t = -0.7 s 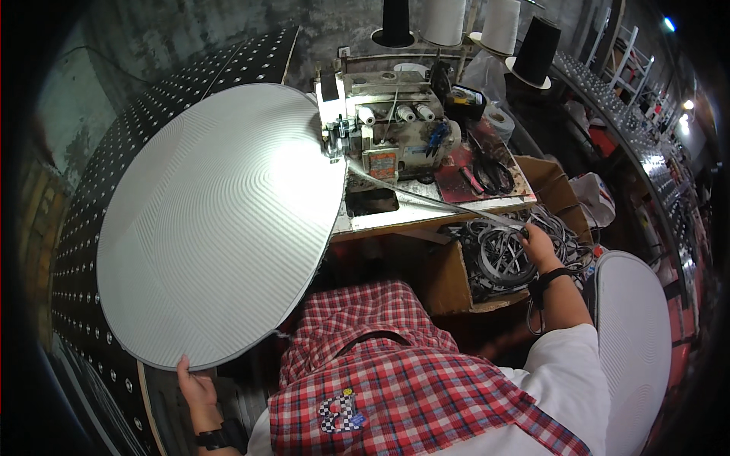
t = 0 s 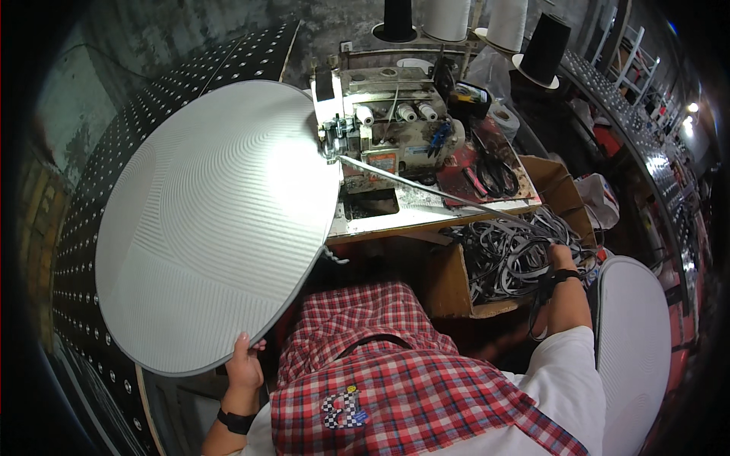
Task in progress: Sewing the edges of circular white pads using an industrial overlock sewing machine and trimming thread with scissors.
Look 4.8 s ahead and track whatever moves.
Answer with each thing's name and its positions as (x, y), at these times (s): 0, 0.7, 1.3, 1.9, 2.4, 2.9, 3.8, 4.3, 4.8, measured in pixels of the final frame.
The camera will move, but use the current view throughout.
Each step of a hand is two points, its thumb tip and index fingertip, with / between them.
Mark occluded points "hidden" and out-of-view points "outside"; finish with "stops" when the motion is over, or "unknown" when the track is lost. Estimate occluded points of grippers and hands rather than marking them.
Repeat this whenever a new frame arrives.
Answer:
round white ribbed pad: (217, 219) (216, 213) (213, 197) (195, 170) (190, 167) (191, 163) (179, 160) (191, 244) (192, 270)
long gray fabric edge strip: (445, 195) (480, 203) hidden hidden hidden hidden hidden hidden hidden
small dark green thread snips: hidden hidden hidden (416, 217) (310, 181) (296, 153) (274, 134) (302, 129) (382, 121)
left hand: (242, 335)/(250, 335) (288, 269)/(301, 279) (286, 220)/(296, 219) (290, 200)/(287, 191) (270, 147)/(276, 136) (275, 154)/(277, 140) (252, 148)/(256, 135) (160, 399)/(179, 420) (113, 336)/(93, 293)
right hand: (549, 255)/(553, 253) (610, 241)/(606, 240) (582, 199)/(586, 205) (410, 226)/(413, 223) (310, 164)/(302, 183) (304, 141)/(290, 156) (269, 137)/(281, 133) (319, 129)/(298, 149) (367, 154)/(390, 100)

